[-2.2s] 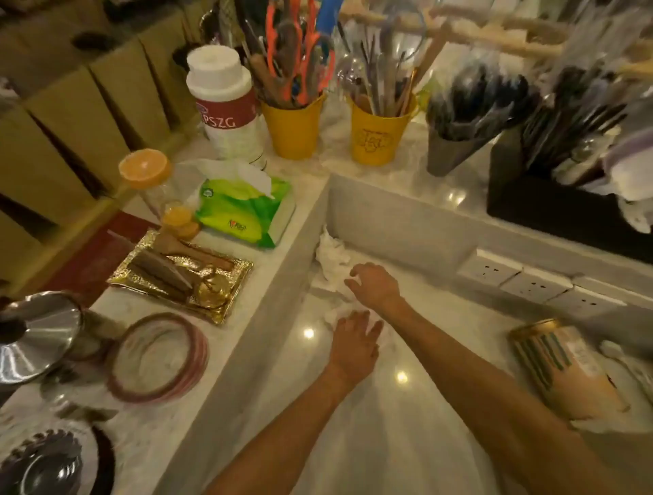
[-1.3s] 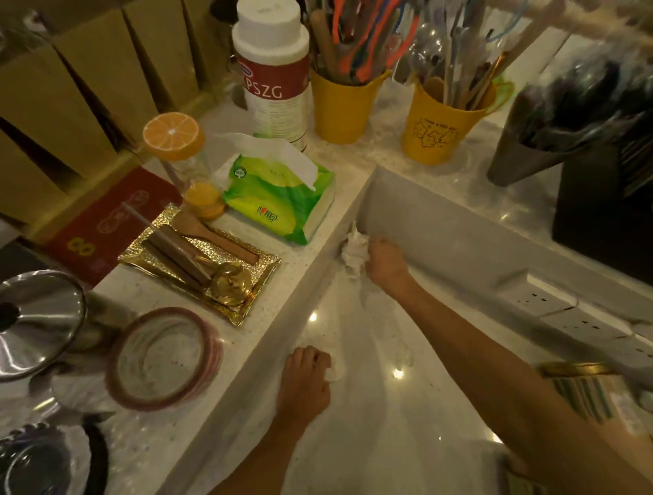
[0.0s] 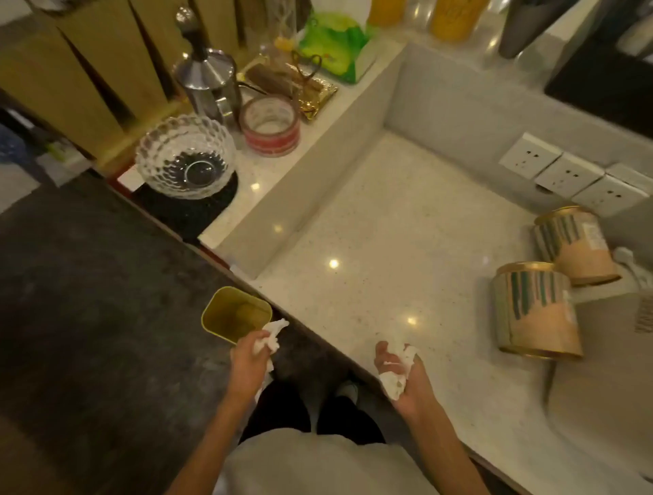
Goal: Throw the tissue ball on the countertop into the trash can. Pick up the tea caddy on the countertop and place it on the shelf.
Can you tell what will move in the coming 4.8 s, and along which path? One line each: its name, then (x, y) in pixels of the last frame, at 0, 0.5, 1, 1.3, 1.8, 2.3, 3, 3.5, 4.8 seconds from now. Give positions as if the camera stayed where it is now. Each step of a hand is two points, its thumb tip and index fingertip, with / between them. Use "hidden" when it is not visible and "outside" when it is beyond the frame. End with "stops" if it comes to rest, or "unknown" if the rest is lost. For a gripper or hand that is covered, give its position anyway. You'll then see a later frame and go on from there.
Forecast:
small crumpled white tissue: (270, 336) (171, 404) (236, 327) (244, 319) (244, 319) (244, 319) hidden hidden hidden
large crumpled white tissue: (396, 371) (235, 367) (262, 330) (257, 323) (257, 323) (257, 323) hidden hidden hidden
panda tea caddy with gold lid: (537, 310) (537, 310) (537, 310) (537, 310) (537, 310) (537, 310) (537, 310) (514, 307) (173, 456)
left hand: (262, 348)/(267, 339) (127, 403)/(133, 402) (201, 325)/(200, 319) (220, 325)/(215, 316) (144, 345)/(143, 350) (215, 417)/(214, 418) (375, 355)/(377, 356) (498, 305)/(486, 295) outside
right hand: (401, 345)/(385, 346) (188, 376)/(195, 371) (230, 325)/(244, 320) (233, 330)/(252, 318) (224, 342)/(227, 348) outside (447, 464)/(437, 465) (569, 309)/(576, 305) outside/(112, 441)

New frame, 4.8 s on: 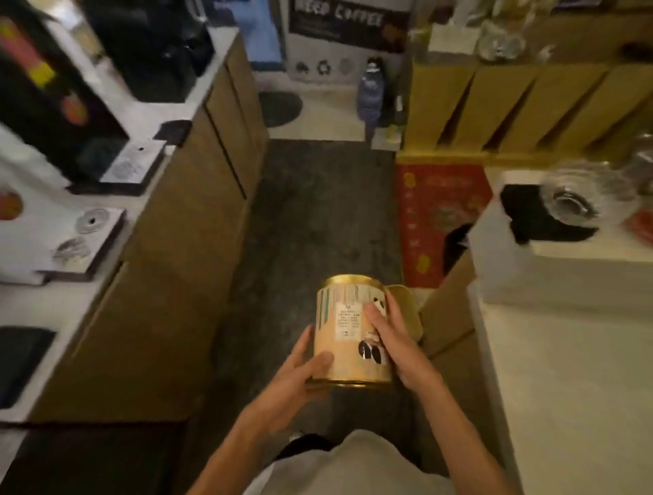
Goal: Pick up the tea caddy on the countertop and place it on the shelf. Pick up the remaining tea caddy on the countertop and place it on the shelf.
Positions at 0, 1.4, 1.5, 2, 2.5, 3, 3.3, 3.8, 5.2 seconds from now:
panda tea caddy with gold lid: (353, 332) outside hidden outside outside outside outside outside hidden
right hand: (365, 305)/(379, 286) outside unknown

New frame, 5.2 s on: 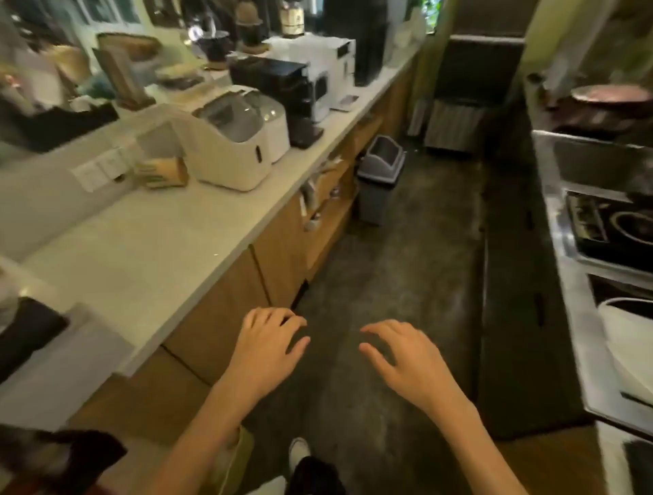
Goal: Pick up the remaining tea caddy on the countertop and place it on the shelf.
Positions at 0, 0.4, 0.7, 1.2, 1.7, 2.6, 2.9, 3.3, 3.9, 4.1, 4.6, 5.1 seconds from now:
panda tea caddy with gold lid: (161, 173) (161, 173) (161, 173) (161, 173) (156, 173) (148, 257) (201, 463) outside hidden hidden hidden hidden
left hand: (309, 337)/(307, 324) (175, 346)/(179, 342) (188, 299)/(190, 298) (168, 191)/(169, 195) (157, 158)/(156, 169) (149, 240)/(146, 275) (236, 386)/outside outside unknown
right hand: (361, 345)/(360, 331) (247, 307)/(245, 307) (235, 253)/(234, 254) (177, 159)/(177, 163) (144, 158)/(152, 159) (87, 210)/(71, 235) (94, 469)/outside unknown

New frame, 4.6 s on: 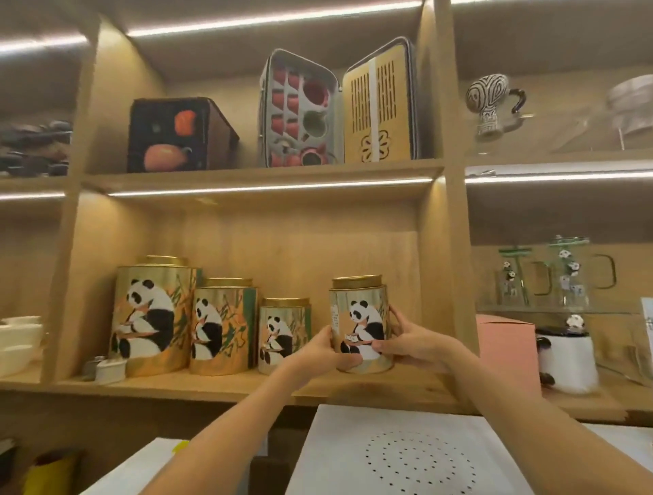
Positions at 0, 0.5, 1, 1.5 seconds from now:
panda tea caddy with gold lid: (360, 324) (342, 343) (341, 340) (339, 338)
left hand: (365, 359)/(348, 339) (345, 367)/(325, 338) (342, 365)/(321, 352) (333, 360)/(322, 358)
right hand: (371, 356)/(380, 303) (348, 363)/(363, 328) (349, 366)/(363, 342) (354, 372)/(361, 342)

